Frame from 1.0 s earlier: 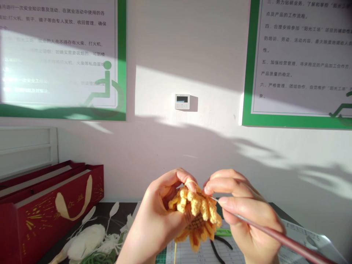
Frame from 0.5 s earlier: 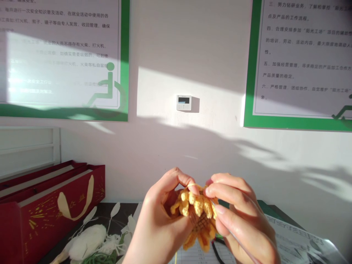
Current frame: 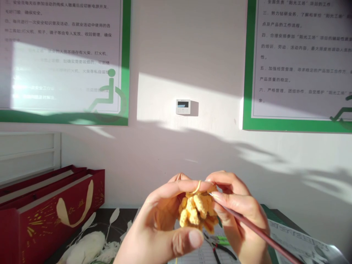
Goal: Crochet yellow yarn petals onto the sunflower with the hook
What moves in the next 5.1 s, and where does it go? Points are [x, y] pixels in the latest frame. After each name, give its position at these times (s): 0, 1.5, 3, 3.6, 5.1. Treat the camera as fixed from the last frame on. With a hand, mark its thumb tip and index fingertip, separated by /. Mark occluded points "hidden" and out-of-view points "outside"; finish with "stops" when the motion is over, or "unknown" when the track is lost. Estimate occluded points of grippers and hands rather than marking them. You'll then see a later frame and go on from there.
yellow crocheted sunflower: [197, 210] [191, 206] [187, 200] [188, 208] [193, 209]
crochet hook with dark red handle: hidden [269, 200] [257, 199] [232, 184] [213, 177]
left hand: [203, 229]/[202, 188] [211, 200]/[197, 186] [202, 190]/[198, 192] [191, 192]/[185, 191] [206, 200]/[190, 201]

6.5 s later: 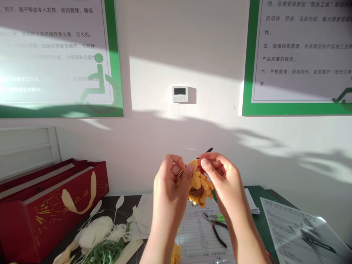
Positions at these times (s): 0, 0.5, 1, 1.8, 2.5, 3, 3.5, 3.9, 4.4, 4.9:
yellow crocheted sunflower: [198, 184] [200, 187] [204, 191] [197, 186] [192, 199] [193, 212] [193, 213] [193, 211] [197, 205] [196, 205]
crochet hook with dark red handle: [199, 159] [207, 155] [207, 166] [203, 163] [201, 183] [198, 193] [202, 194] [204, 193] [211, 193] [211, 197]
right hand: [200, 160]/[200, 159] [200, 164]/[200, 157] [204, 165]/[202, 156] [198, 158]/[195, 165] [195, 183]/[194, 184] [190, 199]/[194, 197] [192, 199]/[196, 197] [193, 198]/[198, 196] [201, 194]/[205, 194] [200, 196]/[206, 197]

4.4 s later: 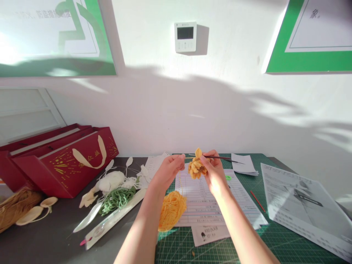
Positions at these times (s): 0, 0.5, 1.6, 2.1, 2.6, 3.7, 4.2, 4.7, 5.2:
yellow crocheted sunflower: [197, 166] [196, 166] [197, 170] [193, 165] [195, 169] [195, 172] stops
left hand: [183, 154]/[182, 164] [179, 151]/[183, 150] [199, 166]/[191, 149] [198, 164]/[198, 157] [195, 162]/[186, 149] [195, 165]/[193, 154] [196, 168]/[192, 154] [193, 162]/[193, 157] [192, 161]/[193, 158]
right hand: [202, 157]/[206, 157] [200, 159]/[206, 160] [201, 157]/[200, 160] [196, 162]/[197, 163] [198, 160]/[196, 161] [204, 157]/[203, 159] [202, 157]/[201, 160] [204, 156]/[203, 158] [206, 157]/[206, 159]

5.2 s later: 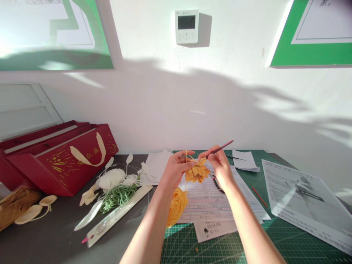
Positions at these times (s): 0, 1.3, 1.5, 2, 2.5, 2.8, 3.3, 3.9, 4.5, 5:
yellow crocheted sunflower: [197, 171] [196, 172] [196, 172] [193, 170] [196, 166] [195, 168] [194, 168] [193, 167] [193, 162] [194, 162]
crochet hook with dark red handle: [216, 151] [213, 159] [211, 162] [209, 165] [219, 160] [215, 157] [218, 156] [213, 163] [218, 167] [212, 181]
left hand: [194, 157]/[194, 154] [192, 155]/[193, 155] [192, 155]/[193, 154] [192, 155]/[191, 151] [194, 157]/[189, 148] [193, 158]/[190, 150] [192, 157]/[189, 151] [190, 155]/[188, 150] [190, 156]/[186, 147] [193, 155]/[190, 149]
right hand: [209, 153]/[208, 156] [207, 159]/[202, 164] [206, 161]/[201, 166] [203, 161]/[199, 167] [205, 159]/[204, 160] [205, 159]/[203, 162] [207, 157]/[206, 161] [201, 161]/[200, 163] [201, 160]/[204, 165] [198, 165]/[198, 169]

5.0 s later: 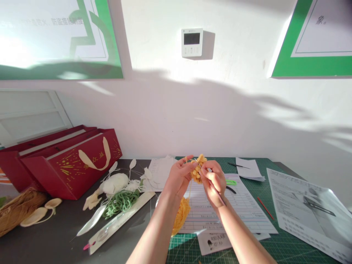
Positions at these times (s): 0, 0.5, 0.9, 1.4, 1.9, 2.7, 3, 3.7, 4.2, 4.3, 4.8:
yellow crocheted sunflower: [198, 169] [196, 167] [198, 172] [195, 174] [196, 181] [199, 176] [199, 174] [199, 177] [198, 182] [198, 184] [197, 188]
crochet hook with dark red handle: [216, 189] [214, 174] [222, 160] [218, 164] [218, 168] [224, 172] [222, 168] [220, 166] [216, 162] [216, 162] [220, 163]
left hand: [197, 161]/[193, 156] [197, 167]/[193, 152] [200, 170]/[197, 158] [197, 166]/[197, 160] [198, 167]/[198, 154] [200, 168]/[196, 150] [202, 167]/[193, 145] [201, 171]/[194, 145] [200, 177]/[196, 146] [200, 178]/[197, 146] [199, 183]/[201, 150]
right hand: [202, 172]/[202, 176] [204, 169]/[202, 172] [212, 160]/[211, 165] [207, 161]/[207, 168] [203, 167]/[205, 170] [210, 166]/[212, 168] [211, 164]/[210, 166] [213, 165]/[212, 168] [215, 161]/[212, 166] [215, 161]/[212, 166] [220, 161]/[216, 167]

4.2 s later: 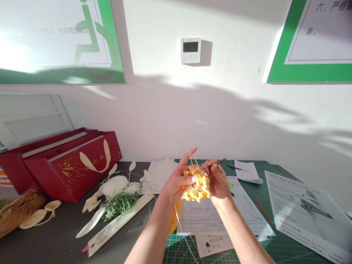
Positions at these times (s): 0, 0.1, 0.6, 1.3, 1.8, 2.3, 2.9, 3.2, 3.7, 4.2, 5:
yellow crocheted sunflower: [196, 184] [197, 186] [195, 190] [198, 179] [198, 176] [203, 180] [202, 175] [202, 176] [204, 178] [204, 182] [207, 181]
left hand: [198, 179]/[195, 149] [198, 180]/[196, 149] [197, 185]/[199, 152] [201, 174]/[198, 155] [201, 172]/[195, 150] [202, 174]/[195, 153] [199, 166]/[189, 151] [198, 168]/[193, 153] [199, 169]/[193, 154] [199, 180]/[197, 159] [203, 175]/[198, 156]
right hand: [213, 164]/[210, 168] [213, 164]/[211, 168] [218, 163]/[214, 169] [212, 161]/[208, 169] [204, 164]/[204, 166] [201, 167]/[201, 169] [204, 165]/[203, 167] [205, 164]/[204, 166] [206, 164]/[206, 165] [203, 168]/[203, 170] [207, 167]/[205, 169]

